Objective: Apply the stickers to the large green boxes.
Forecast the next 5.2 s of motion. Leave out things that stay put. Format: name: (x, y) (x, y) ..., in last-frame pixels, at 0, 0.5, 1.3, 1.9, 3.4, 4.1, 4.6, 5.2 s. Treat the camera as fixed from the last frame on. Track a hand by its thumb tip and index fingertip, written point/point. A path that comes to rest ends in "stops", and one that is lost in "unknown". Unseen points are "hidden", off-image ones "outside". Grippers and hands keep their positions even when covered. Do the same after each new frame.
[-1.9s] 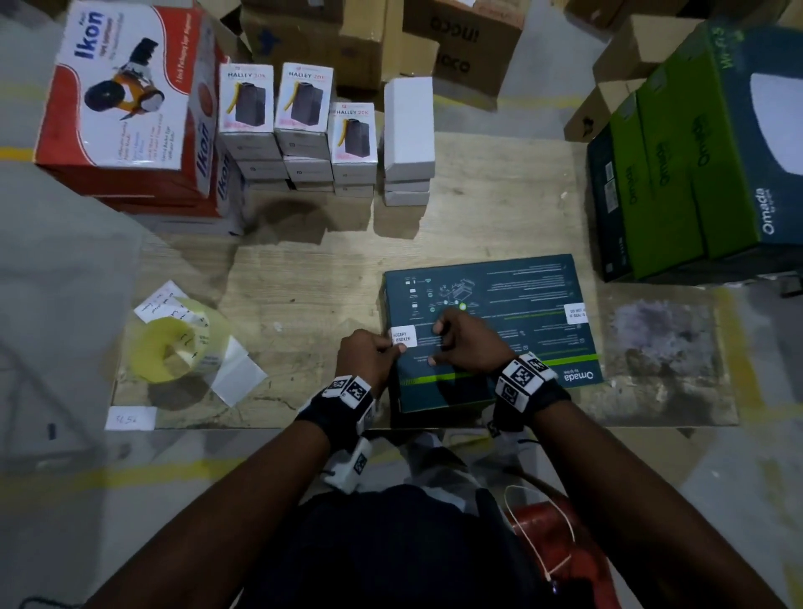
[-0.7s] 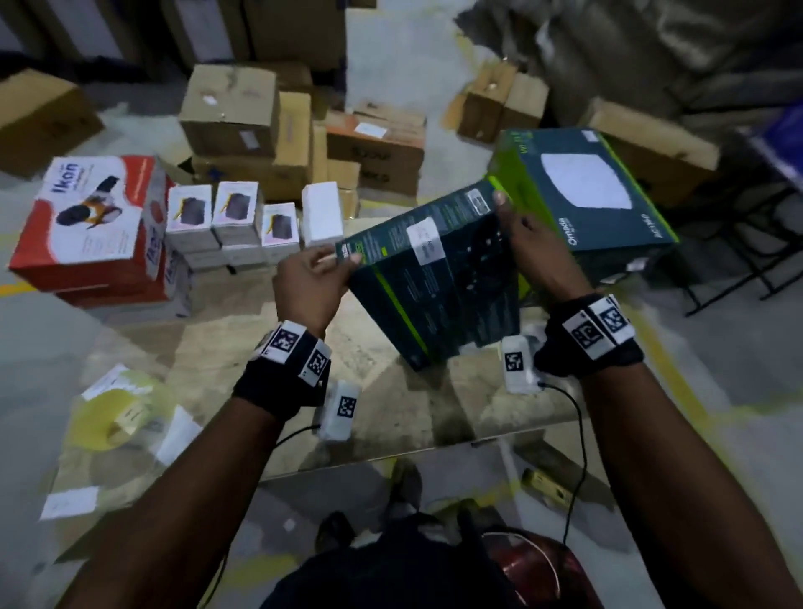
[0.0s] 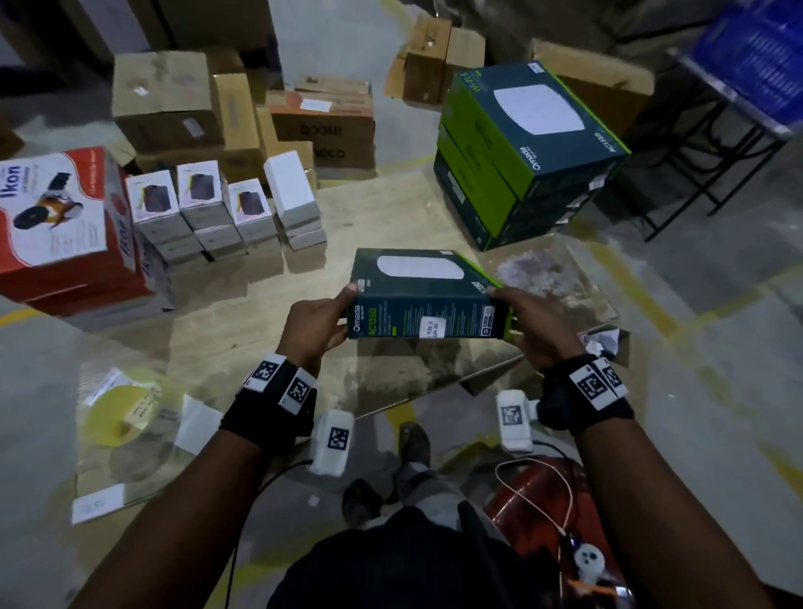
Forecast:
large green Omada box: (424, 295) (403, 289) (379, 216) stops
large green Omada box: (534, 122) (534, 122) (534, 122) (534, 122) (497, 264) (336, 367) (341, 353) (341, 354)
white printed seal sticker: hidden hidden hidden hidden (637, 299) (433, 362) (437, 351) (436, 355)
white printed seal sticker: hidden hidden hidden hidden (390, 236) (238, 359) (248, 342) (249, 342)
left hand: (356, 288)/(357, 309) (368, 347)/(359, 341) (371, 270)/(358, 264) (449, 185)/(445, 180) (437, 296)/(420, 283) (284, 413)/(252, 403) (318, 385)/(290, 355) (372, 364)/(348, 329)
right hand: (490, 294)/(486, 297) (450, 346)/(453, 329) (432, 254)/(432, 238) (517, 155)/(520, 146) (616, 308)/(617, 301) (418, 370)/(424, 361) (429, 354)/(426, 338) (431, 350)/(425, 348)

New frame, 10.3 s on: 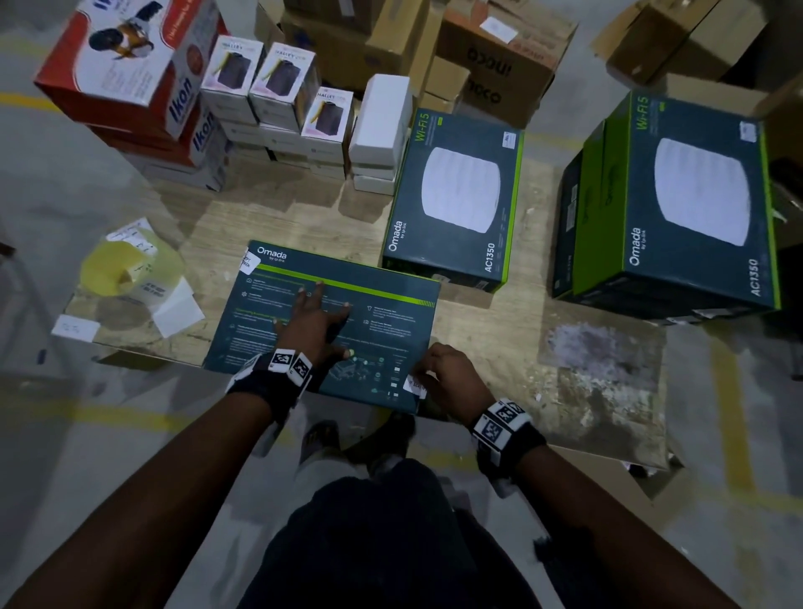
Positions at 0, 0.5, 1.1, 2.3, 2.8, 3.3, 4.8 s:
white printed seal sticker: (414, 387) (415, 385) (415, 386) (416, 386) (418, 388) (428, 385) (462, 337)
left hand: (348, 357)/(351, 309) (349, 356)/(349, 308) (346, 356)/(348, 308) (348, 356)/(348, 306) (346, 355)/(348, 306) (346, 354)/(346, 307) (437, 332)/(430, 338)
right hand: (415, 377)/(415, 382) (418, 377)/(418, 376) (419, 379)/(417, 380) (419, 371)/(415, 368) (419, 375)/(414, 378) (436, 375)/(432, 379) (452, 341)/(463, 290)

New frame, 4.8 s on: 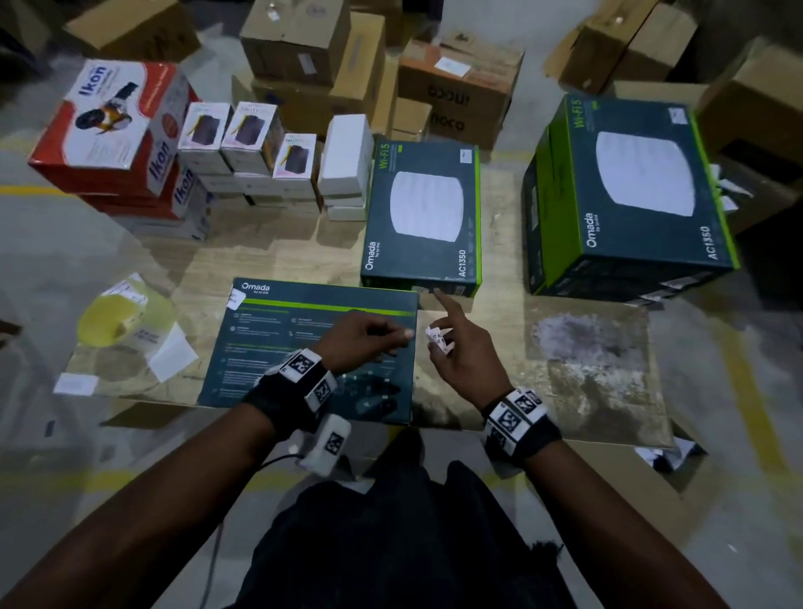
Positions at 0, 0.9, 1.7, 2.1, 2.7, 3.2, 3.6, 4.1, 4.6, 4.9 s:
white printed seal sticker: (440, 338) (425, 312) (417, 323) (419, 332) (413, 353) stops
left hand: (413, 334)/(409, 342) (414, 313)/(410, 315) (404, 322)/(399, 327) (407, 332)/(403, 336) (398, 354)/(388, 346) (395, 348)/(390, 354) (396, 348)/(392, 352) (399, 350)/(393, 356) (397, 347)/(393, 353) (396, 347)/(386, 346)
right hand: (432, 344)/(434, 294) (434, 312)/(434, 309) (431, 321)/(433, 321) (437, 328)/(436, 329) (430, 351)/(429, 350) (427, 352)/(427, 352) (429, 354)/(428, 353) (430, 352)/(430, 352) (428, 353)/(428, 351) (418, 364)/(422, 355)

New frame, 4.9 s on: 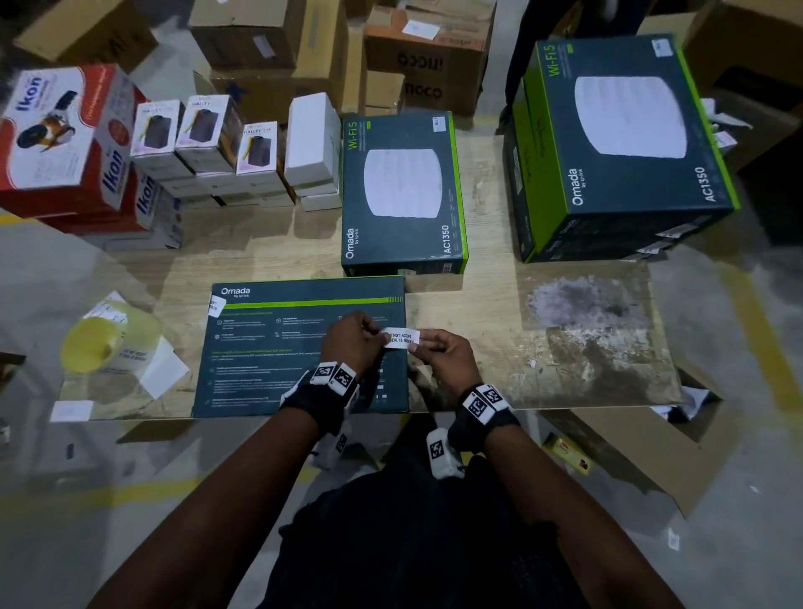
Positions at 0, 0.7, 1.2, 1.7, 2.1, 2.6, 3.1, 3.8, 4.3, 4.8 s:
white printed seal sticker: (216, 305) (216, 305) (216, 305) (216, 305) (216, 305) (216, 305) (217, 304) (202, 303) (185, 302) (202, 301)
left hand: (385, 335)/(375, 335) (386, 322)/(358, 338) (379, 359)/(363, 336) (379, 350)/(361, 337) (246, 331)/(240, 332) (192, 315)/(188, 314) (180, 312)/(179, 312) (175, 306)/(176, 305) (166, 301)/(177, 291) (181, 302)/(176, 304)
right hand: (411, 350)/(414, 340) (395, 337)/(395, 340) (401, 352)/(411, 360) (396, 359)/(414, 372) (267, 322)/(273, 325) (217, 310)/(218, 320) (217, 301)/(222, 309) (203, 297)/(195, 315) (189, 300)/(190, 308) (205, 306)/(214, 300)

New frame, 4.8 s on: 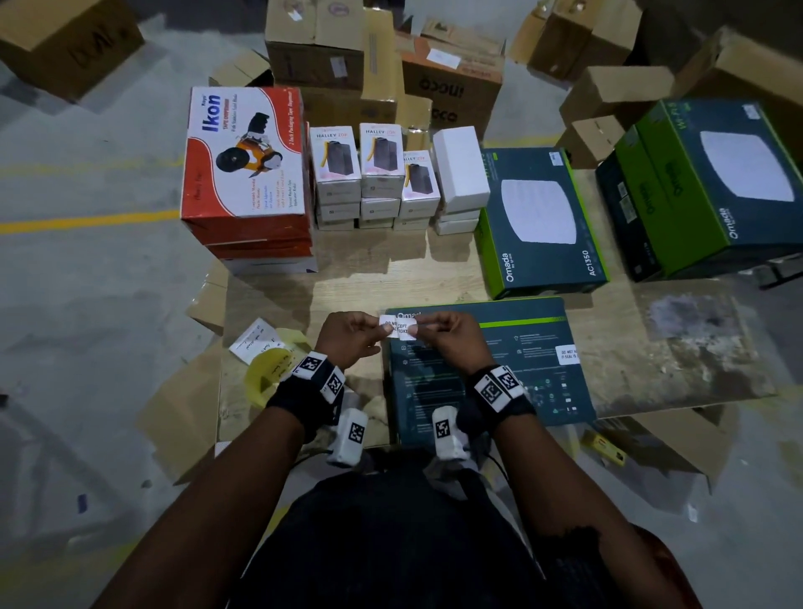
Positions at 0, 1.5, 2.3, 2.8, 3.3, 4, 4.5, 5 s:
large green Omada box: (487, 368) (487, 368) (487, 368) (487, 368) (483, 365) (563, 359) (634, 348) (646, 408)
white printed seal sticker: (567, 355) (567, 355) (567, 355) (567, 355) (586, 376) (623, 418) hidden hidden
white printed seal sticker: (398, 328) (394, 367) (401, 368) (404, 367) (402, 367) (496, 288) (603, 341) (638, 424)
left hand: (389, 330)/(382, 332) (378, 370)/(374, 371) (386, 379)/(374, 370) (409, 363)/(399, 375) (396, 398)/(387, 429) (452, 310)/(436, 327) (547, 352)/(543, 380) (603, 450)/(578, 426)
right hand: (412, 332)/(416, 326) (410, 363)/(413, 367) (406, 359)/(435, 354) (415, 385)/(433, 365) (456, 329)/(462, 306) (600, 221)/(544, 244) (690, 257)/(639, 284) (703, 347)/(689, 344)

